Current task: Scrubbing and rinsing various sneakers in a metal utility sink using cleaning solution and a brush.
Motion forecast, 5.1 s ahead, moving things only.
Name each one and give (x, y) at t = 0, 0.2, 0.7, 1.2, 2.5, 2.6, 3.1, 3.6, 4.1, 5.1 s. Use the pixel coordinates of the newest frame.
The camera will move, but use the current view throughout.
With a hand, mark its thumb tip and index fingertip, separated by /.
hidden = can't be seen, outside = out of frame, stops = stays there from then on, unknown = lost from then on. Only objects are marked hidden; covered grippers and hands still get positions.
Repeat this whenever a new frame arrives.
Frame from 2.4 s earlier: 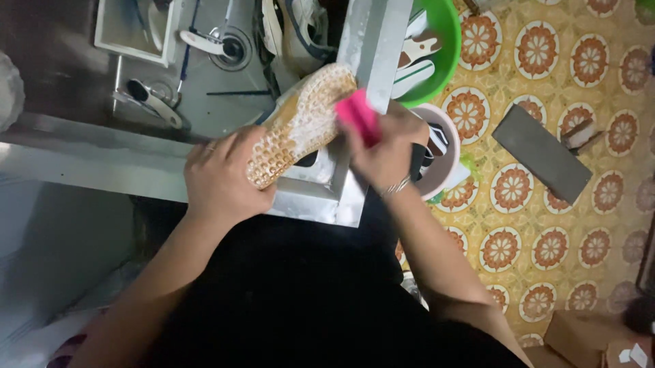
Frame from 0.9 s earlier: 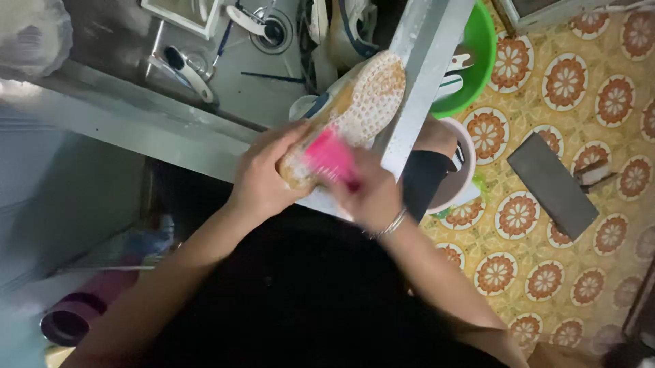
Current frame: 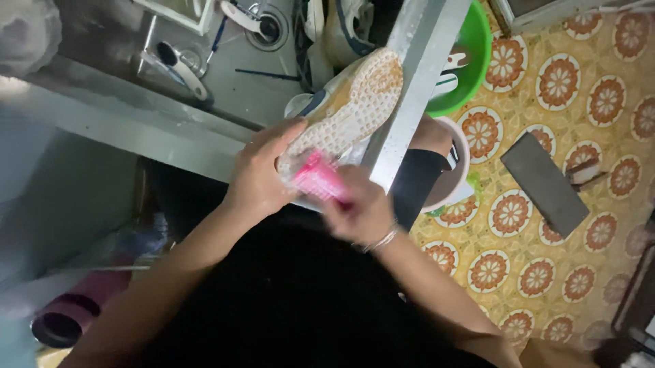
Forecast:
white sneaker with blue swoosh and gum sole: (341, 114) (338, 112) (337, 117) (345, 120) (334, 124) stops
pink scrub brush: (323, 181) (326, 172) (369, 132) (345, 152) (368, 107) (372, 115) (409, 78) (379, 104) (418, 58) (372, 109)
left hand: (309, 170)/(301, 121) (309, 173)/(298, 120) (304, 176)/(301, 124) (305, 177)/(306, 120) (305, 179)/(300, 123) (305, 177)/(298, 123) (303, 183)/(296, 130) (303, 183)/(294, 131) stops
right hand: (326, 181)/(336, 159) (328, 175)/(345, 161) (334, 166)/(347, 149) (365, 138)/(382, 128) (370, 112)/(388, 109) (376, 111)/(393, 105) (380, 107)/(393, 103) (379, 98)/(394, 93) (389, 73)/(405, 70) (365, 119)/(380, 117)

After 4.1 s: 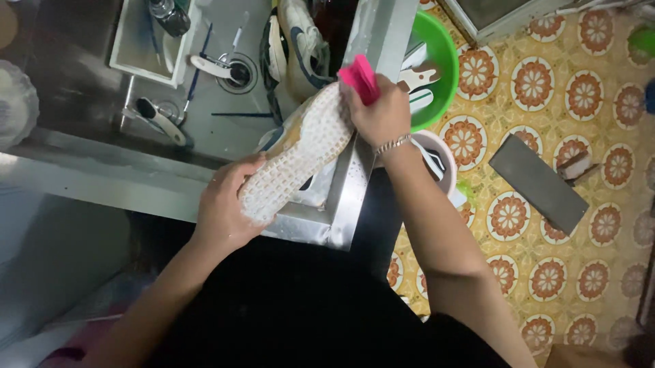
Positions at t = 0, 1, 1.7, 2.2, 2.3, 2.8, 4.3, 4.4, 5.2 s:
white sneaker with blue swoosh and gum sole: (297, 150) (295, 151) (298, 147) (301, 139) (289, 153) (279, 155) (268, 184) stops
pink scrub brush: (360, 81) (327, 132) (359, 124) (296, 170) (318, 147) (326, 166) (329, 175) (343, 141) (319, 181)
left hand: (275, 213)/(257, 165) (276, 209)/(257, 166) (274, 213)/(256, 166) (275, 208)/(255, 165) (277, 211)/(253, 166) (277, 208)/(248, 156) (242, 236)/(241, 175) (242, 237)/(241, 175) (236, 239)/(235, 177)
right hand: (336, 98)/(353, 93) (321, 142)/(336, 137) (329, 150)/(345, 145) (308, 165)/(323, 158) (313, 157)/(329, 148) (317, 181)/(331, 157) (325, 175)/(334, 165) (327, 168)/(337, 159) (321, 173)/(337, 165)

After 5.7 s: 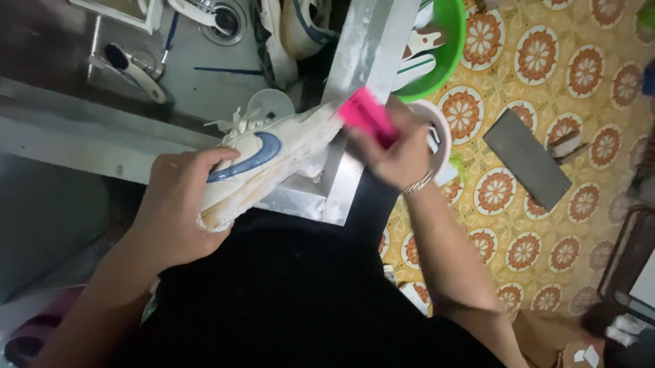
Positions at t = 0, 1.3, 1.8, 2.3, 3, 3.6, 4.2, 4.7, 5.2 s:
white sneaker with blue swoosh and gum sole: (266, 162) (287, 147) (257, 122) (234, 135) (242, 131) (242, 131) (281, 137) (267, 134) (219, 133)
pink scrub brush: (368, 117) (369, 117) (417, 154) (365, 182) (393, 170) (398, 165) (423, 138) (350, 158) (275, 185)
left hand: (235, 216)/(230, 153) (274, 189)/(280, 115) (346, 156)/(358, 140) (341, 158)/(346, 144) (340, 168)/(345, 149) (339, 168)/(344, 148) (334, 168)/(333, 141) (296, 175)/(283, 154) (241, 206)/(223, 167)
right hand: (345, 145)/(357, 130) (358, 122)/(364, 106) (397, 164)/(427, 125) (363, 186)/(387, 159) (368, 187)/(389, 165) (365, 190)/(388, 158) (393, 162)/(413, 138) (327, 184)/(341, 155) (278, 186)/(279, 154)

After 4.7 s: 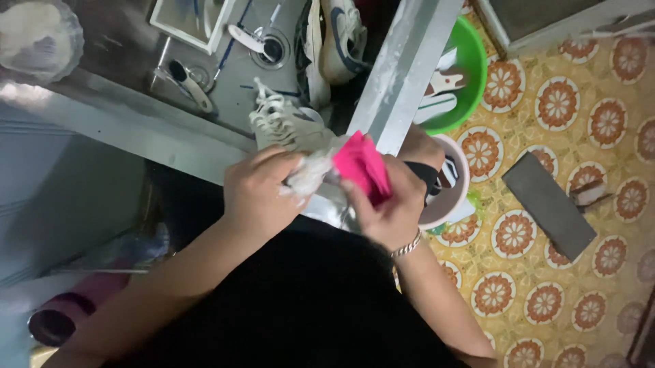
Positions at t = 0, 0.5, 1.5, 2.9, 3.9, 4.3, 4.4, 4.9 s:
white sneaker with blue swoosh and gum sole: (292, 138) (250, 132) (241, 150) (241, 131) (226, 161) (214, 183) (229, 142) (234, 144)
pink scrub brush: (362, 168) (292, 185) (295, 122) (255, 191) (266, 109) (204, 150) (224, 156) (228, 161)
left hand: (311, 178)/(303, 157) (259, 200)/(249, 162) (228, 212)/(225, 164) (226, 207)/(226, 177) (199, 213)/(197, 159) (208, 199)/(174, 145) (213, 201)/(180, 150) (205, 208)/(187, 160)
right hand: (339, 188)/(355, 163) (294, 186)/(299, 157) (277, 154)/(284, 138) (260, 181)/(265, 154) (263, 122)/(277, 75) (191, 147)/(170, 83) (152, 82)/(139, 34) outside

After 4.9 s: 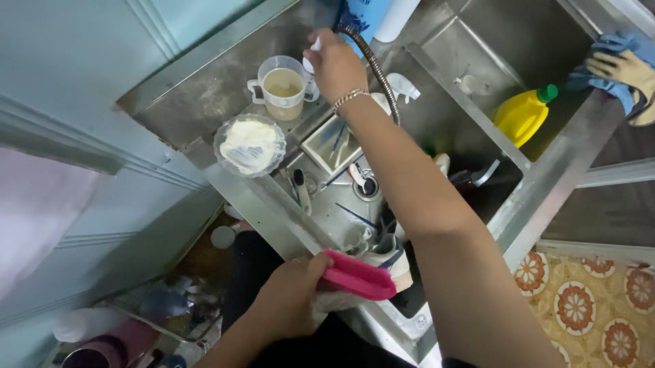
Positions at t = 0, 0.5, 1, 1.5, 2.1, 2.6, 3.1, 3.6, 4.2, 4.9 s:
white sneaker with blue swoosh and gum sole: (368, 264) (371, 263) (374, 274) stops
pink scrub brush: (358, 275) (357, 272) (354, 267) (356, 264) (353, 266) (352, 258) stops
white nozzle bottle of stain remover: (311, 61) (370, 112) (520, 306) outside outside outside outside stops
left hand: (322, 306)/(327, 262) (331, 300)/(331, 259) (337, 299)/(336, 251) (342, 299)/(340, 248) (342, 302)/(338, 249) (342, 297)/(335, 244) (340, 296)/(335, 245) (342, 298)/(335, 246) (338, 296)/(334, 245) (344, 298)/(336, 245)
right hand: (308, 54)/(317, 36) (396, 104)/(405, 91) (600, 288)/(570, 264) outside/(632, 343) outside/(632, 346) outside outside stops

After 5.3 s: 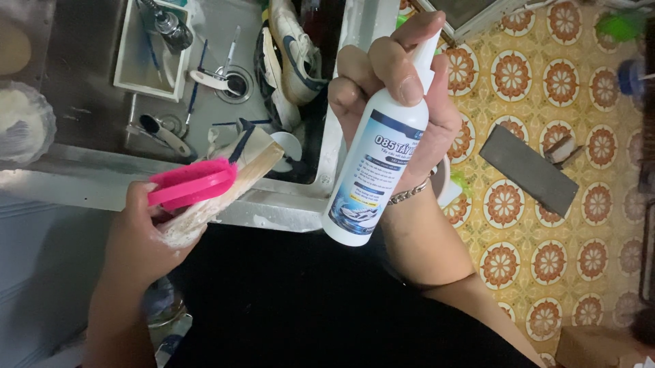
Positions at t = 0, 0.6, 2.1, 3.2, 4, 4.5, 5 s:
white sneaker with blue swoosh and gum sole: (234, 183) (232, 182) (235, 180) (240, 178) (227, 195) (219, 178) (214, 193)
pink scrub brush: (191, 185) (189, 184) (192, 182) (198, 181) (212, 192) (211, 193) (200, 185)
white nozzle bottle of stain remover: (378, 156) (375, 155) (375, 147) (364, 131) (6, 14) outside hidden
left hand: (204, 225)/(160, 184) (207, 225)/(162, 183) (209, 221)/(166, 180) (213, 221)/(172, 178) (210, 239)/(174, 193) (208, 238)/(177, 196) (212, 227)/(167, 173)
right hand: (436, 70)/(429, 54) (432, 69)/(425, 55) (430, 69)/(425, 50) (426, 42)/(410, 22) outside (4, 29)/outside (221, 202)/(195, 160)

